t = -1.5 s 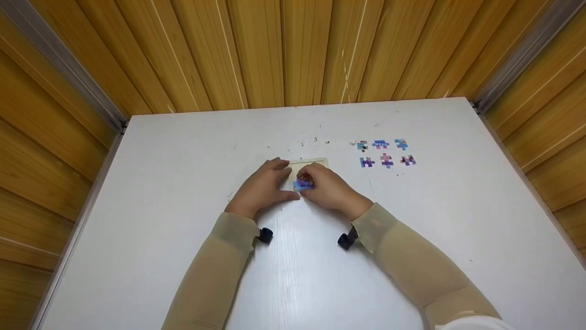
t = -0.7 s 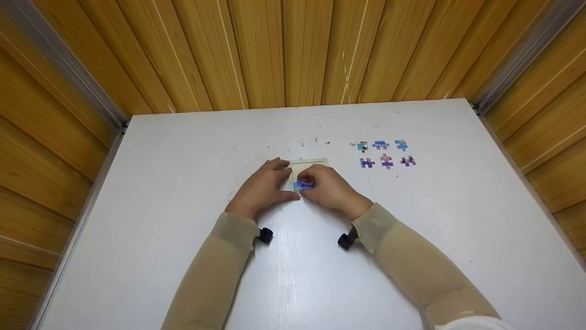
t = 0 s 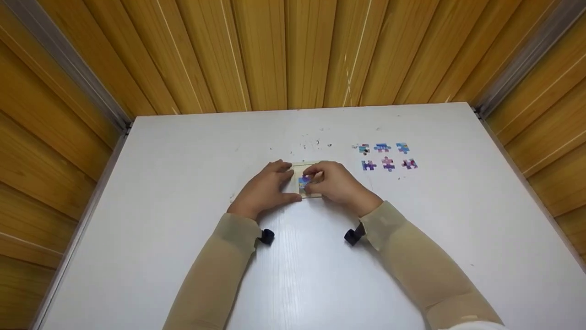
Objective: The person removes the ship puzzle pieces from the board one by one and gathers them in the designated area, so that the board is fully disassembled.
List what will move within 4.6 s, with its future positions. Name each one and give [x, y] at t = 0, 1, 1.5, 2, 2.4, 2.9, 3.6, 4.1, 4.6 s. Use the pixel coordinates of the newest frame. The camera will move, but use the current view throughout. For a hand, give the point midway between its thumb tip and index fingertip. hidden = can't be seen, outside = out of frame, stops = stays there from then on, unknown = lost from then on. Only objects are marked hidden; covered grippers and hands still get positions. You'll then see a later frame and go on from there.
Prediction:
blue-green corner puzzle piece: [305, 181] [351, 168] [367, 170] [373, 173] [374, 176] [373, 181] [373, 186] stops
right hand: [309, 184] [357, 173] [376, 178] [384, 183] [384, 185] [382, 190] [383, 193] [382, 191] [379, 185]

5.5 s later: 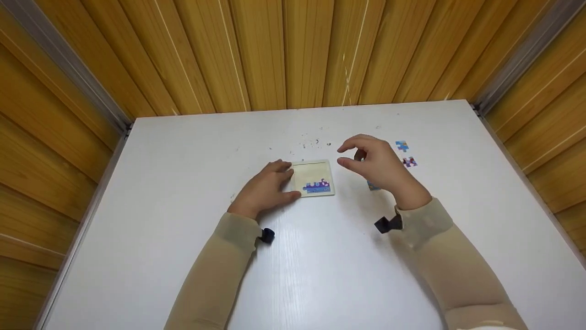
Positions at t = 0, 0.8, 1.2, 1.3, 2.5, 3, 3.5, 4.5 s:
right hand: [344, 160] [326, 168] [323, 173] [321, 175] [316, 190] stops

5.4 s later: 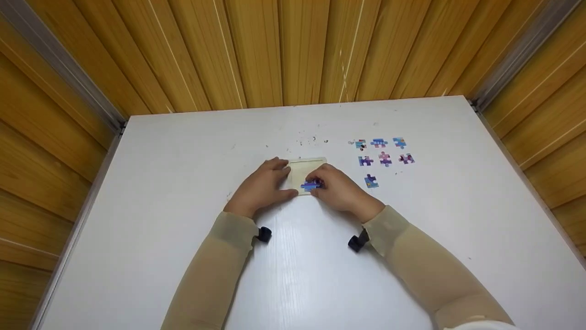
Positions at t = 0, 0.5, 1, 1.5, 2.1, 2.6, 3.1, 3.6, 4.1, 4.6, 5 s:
wide blue edge puzzle piece: [309, 185] [313, 184] [316, 176] [342, 166] [378, 161] [391, 162] [396, 163] [396, 169] [396, 173] [394, 181] [394, 180]
right hand: [314, 189] [316, 188] [321, 179] [346, 171] [381, 166] [396, 166] [399, 168] [401, 173] [401, 178] [400, 185] [400, 186]

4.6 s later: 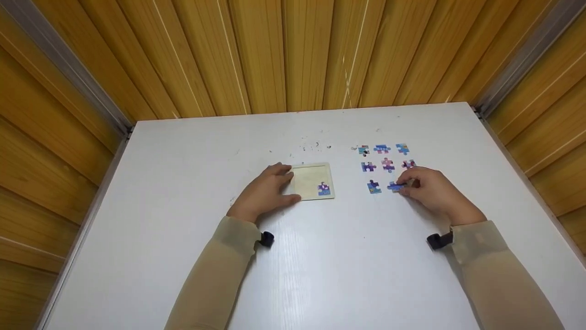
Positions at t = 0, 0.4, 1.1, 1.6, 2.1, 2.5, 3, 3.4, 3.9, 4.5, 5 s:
right hand: [403, 191] [403, 192] [398, 187] [378, 170] [354, 160] [346, 166] [339, 170] [335, 176] [327, 183] [328, 192] [327, 193]

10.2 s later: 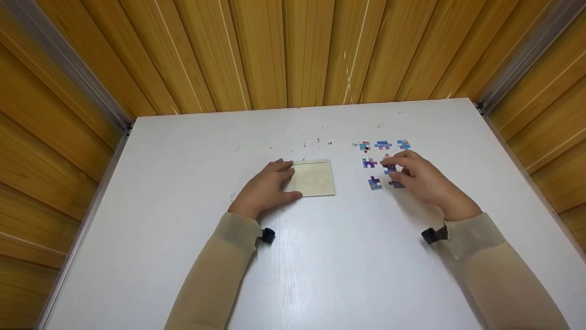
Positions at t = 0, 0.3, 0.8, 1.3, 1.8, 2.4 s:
purple-blue corner puzzle piece: [389, 169] [405, 170] [417, 169] [419, 174] [419, 178] [420, 180]
right hand: [389, 172] [405, 172] [418, 171] [421, 178] [420, 181] [421, 183]

